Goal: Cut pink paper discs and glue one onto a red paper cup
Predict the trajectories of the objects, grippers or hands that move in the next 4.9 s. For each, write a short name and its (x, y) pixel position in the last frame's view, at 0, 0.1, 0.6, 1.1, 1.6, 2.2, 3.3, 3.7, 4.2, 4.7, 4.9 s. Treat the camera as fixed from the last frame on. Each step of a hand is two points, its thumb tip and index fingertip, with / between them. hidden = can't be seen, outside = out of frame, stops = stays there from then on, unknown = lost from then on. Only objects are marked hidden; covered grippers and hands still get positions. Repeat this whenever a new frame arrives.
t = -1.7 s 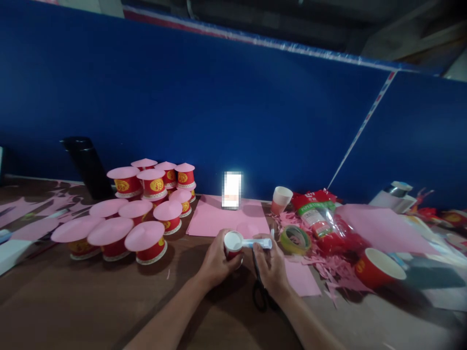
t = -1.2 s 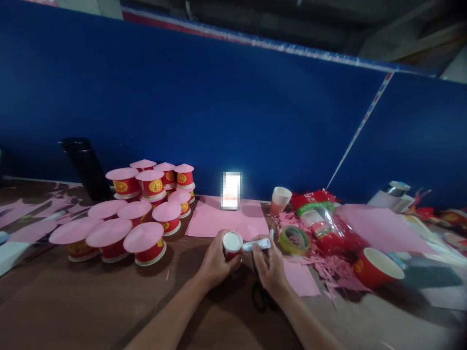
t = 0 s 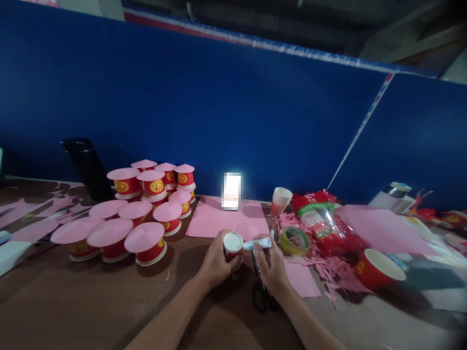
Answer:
white and blue glue tube: (258, 244) (258, 243) (254, 250) (253, 256) (250, 264) (251, 260) (254, 260) (256, 261) (259, 248) stops
right hand: (257, 244)/(255, 242) (257, 244)/(255, 241) (253, 254)/(251, 246) (250, 259)/(246, 249) (247, 266)/(242, 256) (250, 263)/(244, 249) (252, 261)/(245, 248) (254, 263)/(247, 253) (256, 253)/(254, 244) stops

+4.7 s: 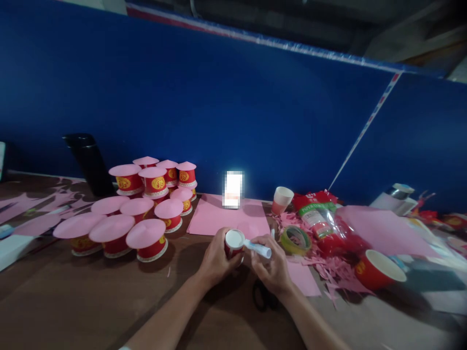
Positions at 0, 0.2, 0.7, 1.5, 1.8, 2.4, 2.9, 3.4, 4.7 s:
right hand: (256, 253)/(252, 244) (256, 253)/(252, 245) (256, 252)/(252, 244) (254, 255)/(247, 245) (255, 251)/(249, 241) (257, 242)/(254, 234) (257, 245)/(253, 238) stops

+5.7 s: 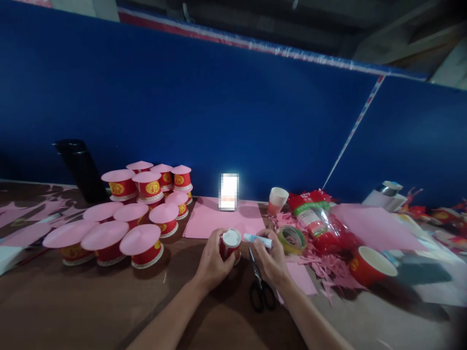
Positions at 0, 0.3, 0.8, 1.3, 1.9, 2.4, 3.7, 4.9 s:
white and blue glue tube: (258, 240) (261, 237) (261, 237) (259, 244) (258, 249) (259, 249) (256, 250) (251, 258)
right hand: (256, 239)/(259, 239) (259, 236)/(261, 236) (260, 236)/(258, 234) (254, 245)/(255, 241) (252, 250)/(251, 246) (255, 248)/(253, 248) (252, 252)/(251, 247) (247, 260)/(243, 253)

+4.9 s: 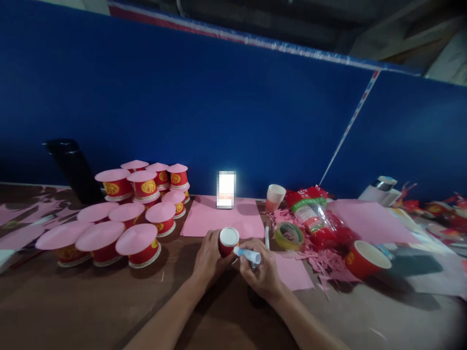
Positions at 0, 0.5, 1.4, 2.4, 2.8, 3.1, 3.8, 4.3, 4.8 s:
red paper cup: (228, 242) (229, 242) (228, 243) (223, 242) (223, 244) (222, 243) (219, 244) (217, 243) (221, 233)
white and blue glue tube: (248, 255) (247, 255) (252, 253) (255, 235) (258, 229) (268, 231) stops
pink conical paper disc: (243, 228) (243, 228) (243, 228) (243, 228) (243, 228) (243, 228) (244, 232) (246, 228) (250, 250)
left hand: (233, 251)/(226, 233) (234, 253)/(227, 236) (235, 253)/(226, 234) (229, 247)/(219, 224) (230, 249)/(218, 222) (231, 250)/(215, 222) (230, 251)/(211, 223) (227, 248)/(208, 222) (232, 251)/(236, 248)
right hand: (245, 257)/(241, 250) (243, 256)/(238, 247) (248, 256)/(246, 248) (255, 236)/(258, 235) (257, 231)/(260, 228) (244, 238)/(246, 232) (241, 240)/(244, 226) (249, 230)/(250, 224) (253, 258)/(253, 243)

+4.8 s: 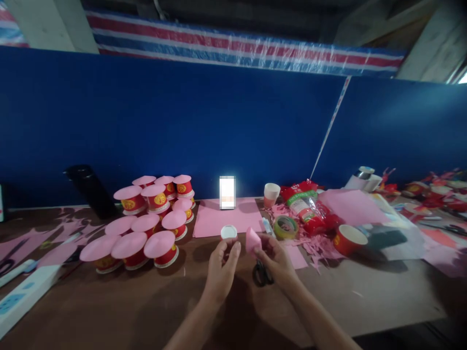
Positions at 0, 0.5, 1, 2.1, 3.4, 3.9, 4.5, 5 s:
pink conical paper disc: (252, 242) (243, 259) (232, 243) (229, 237) (227, 236) (228, 235) stops
left hand: (238, 244)/(241, 242) (232, 256)/(234, 259) (226, 235)/(224, 236) (225, 225)/(221, 228) (221, 242)/(223, 225) (217, 245)/(223, 229) (216, 250)/(225, 239) (219, 249)/(227, 238)
right hand: (255, 248)/(254, 237) (255, 251)/(250, 246) (239, 233)/(239, 228) (235, 225)/(236, 223) (232, 244)/(226, 222) (244, 251)/(233, 236) (239, 251)/(230, 239) (233, 251)/(229, 241)

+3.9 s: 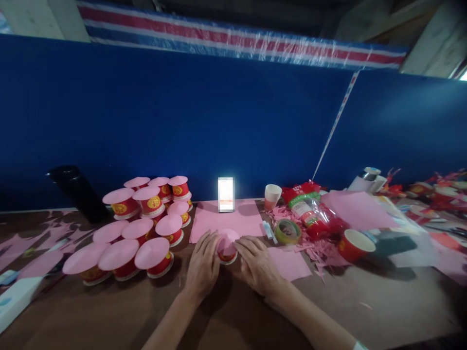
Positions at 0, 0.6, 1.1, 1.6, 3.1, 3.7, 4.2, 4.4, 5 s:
left hand: (215, 253)/(222, 236) (214, 260)/(224, 247) (217, 259)/(226, 246) (218, 257)/(226, 245) (215, 255)/(223, 244) (212, 257)/(221, 243) (213, 258)/(223, 243) stops
right hand: (244, 260)/(232, 244) (239, 261)/(229, 248) (232, 262)/(228, 250) (239, 255)/(231, 248) (232, 236)/(226, 233) (234, 235)/(224, 231) (236, 251)/(228, 248) stops

